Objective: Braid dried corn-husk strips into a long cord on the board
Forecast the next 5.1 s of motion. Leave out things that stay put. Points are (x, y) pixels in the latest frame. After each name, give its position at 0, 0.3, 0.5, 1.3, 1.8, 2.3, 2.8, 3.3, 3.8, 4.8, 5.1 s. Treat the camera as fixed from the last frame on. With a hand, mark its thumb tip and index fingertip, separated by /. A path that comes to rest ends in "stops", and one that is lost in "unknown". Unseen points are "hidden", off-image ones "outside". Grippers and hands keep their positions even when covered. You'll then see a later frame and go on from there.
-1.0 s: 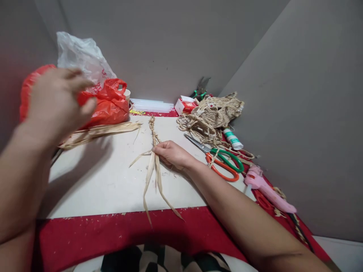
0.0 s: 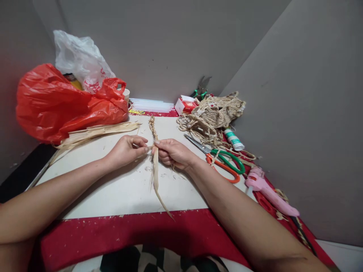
left hand: (150, 150)/(148, 153) (154, 151)/(152, 150) (155, 147)/(153, 140) (149, 151)/(146, 158) (149, 151)/(147, 156) (150, 153)/(150, 151) (156, 157)/(155, 138) (154, 153)/(153, 155) (156, 151)/(149, 157) (154, 153)/(149, 160) (153, 154)/(151, 162)
right hand: (154, 142)/(155, 152) (152, 144)/(157, 153) (152, 144)/(157, 153) (147, 148)/(157, 157) (148, 146)/(155, 149) (147, 146)/(153, 148) (150, 149)/(153, 144) (152, 149)/(155, 140) (154, 152)/(157, 142) (160, 155)/(163, 162) (152, 155)/(152, 164)

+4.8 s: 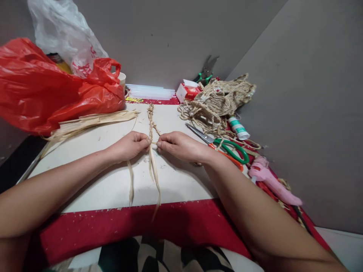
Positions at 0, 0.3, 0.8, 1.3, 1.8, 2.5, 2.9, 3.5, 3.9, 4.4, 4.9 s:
braided corn-husk cord: (151, 134) (150, 135) (150, 136) (150, 134) (151, 134) (150, 135) (146, 135) (145, 135) (145, 136) (144, 137) (142, 138)
left hand: (153, 144)/(146, 151) (151, 145)/(149, 153) (154, 145)/(150, 151) (157, 144)/(146, 149) (150, 149)/(148, 155) (154, 154)/(155, 153) (146, 145)/(148, 150) (143, 144)/(146, 153) (147, 148)/(146, 154) (148, 149)/(139, 154) (148, 148)/(139, 150)
right hand: (159, 146)/(162, 153) (151, 147)/(150, 156) (148, 166)/(153, 174) (145, 141)/(154, 152) (148, 143)/(158, 149) (148, 148)/(153, 151) (145, 146)/(148, 152) (144, 146)/(147, 155) (149, 150)/(153, 157) (146, 159)/(148, 168) (140, 140)/(149, 154)

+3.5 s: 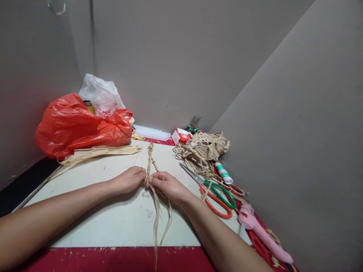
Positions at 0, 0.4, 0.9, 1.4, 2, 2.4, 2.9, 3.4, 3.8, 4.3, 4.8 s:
dried corn-husk strip: hidden hidden hidden hidden hidden hidden (91, 155) (87, 166) (131, 193) (136, 194) (145, 202)
left hand: (147, 178)/(147, 187) (149, 181)/(147, 188) (150, 182)/(142, 187) (151, 181)/(143, 183) (150, 181)/(145, 186) (110, 157)/(109, 162) (97, 158)/(92, 159) (106, 160)/(101, 160) (147, 182)/(145, 179) (149, 182)/(145, 180) (151, 183)/(144, 183)
right hand: (147, 180)/(149, 188) (150, 184)/(153, 191) (147, 192)/(148, 202) (145, 174)/(150, 188) (146, 177)/(155, 186) (149, 176)/(157, 185) (148, 176)/(156, 186) (149, 177)/(152, 187) (151, 177)/(163, 185) (149, 176)/(162, 186) (148, 179)/(159, 188)

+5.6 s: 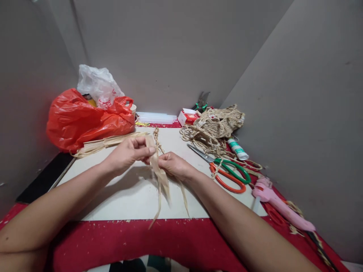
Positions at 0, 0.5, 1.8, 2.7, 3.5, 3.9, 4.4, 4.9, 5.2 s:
dried corn-husk strip: (157, 168) hidden (116, 153) stops
right hand: (154, 164)/(163, 169) (154, 162)/(166, 168) (156, 157)/(155, 167) (151, 159)/(160, 168) (154, 164)/(156, 165) (155, 160)/(155, 151) (154, 161)/(156, 145) (154, 163)/(156, 147) (154, 165)/(157, 146)

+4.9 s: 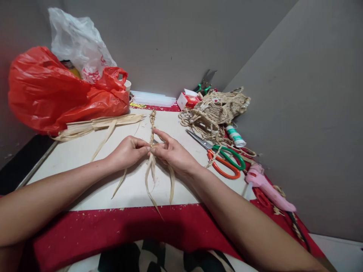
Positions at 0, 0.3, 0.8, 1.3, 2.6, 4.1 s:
left hand: (150, 150)/(153, 156) (150, 151)/(150, 160) (146, 149)/(142, 158) (147, 153)/(143, 161) (154, 153)/(151, 158) (152, 150)/(143, 154)
right hand: (150, 149)/(152, 130) (150, 151)/(153, 130) (152, 149)/(148, 140) (154, 152)/(157, 160) (154, 148)/(156, 153) (151, 155)/(150, 156)

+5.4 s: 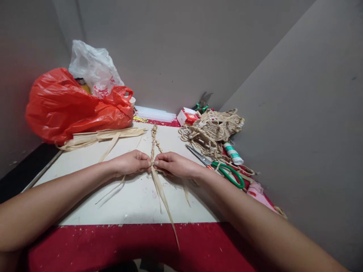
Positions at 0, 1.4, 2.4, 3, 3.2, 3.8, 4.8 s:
left hand: (155, 164)/(150, 172) (156, 163)/(148, 170) (150, 174)/(153, 178) (151, 160)/(151, 163) (155, 162)/(152, 169) (151, 165)/(151, 171) (157, 168)/(150, 173)
right hand: (153, 164)/(160, 170) (149, 159)/(153, 173) (148, 164)/(157, 174) (151, 165)/(153, 168) (151, 165)/(153, 169) (153, 166)/(154, 173) (150, 183)/(151, 190)

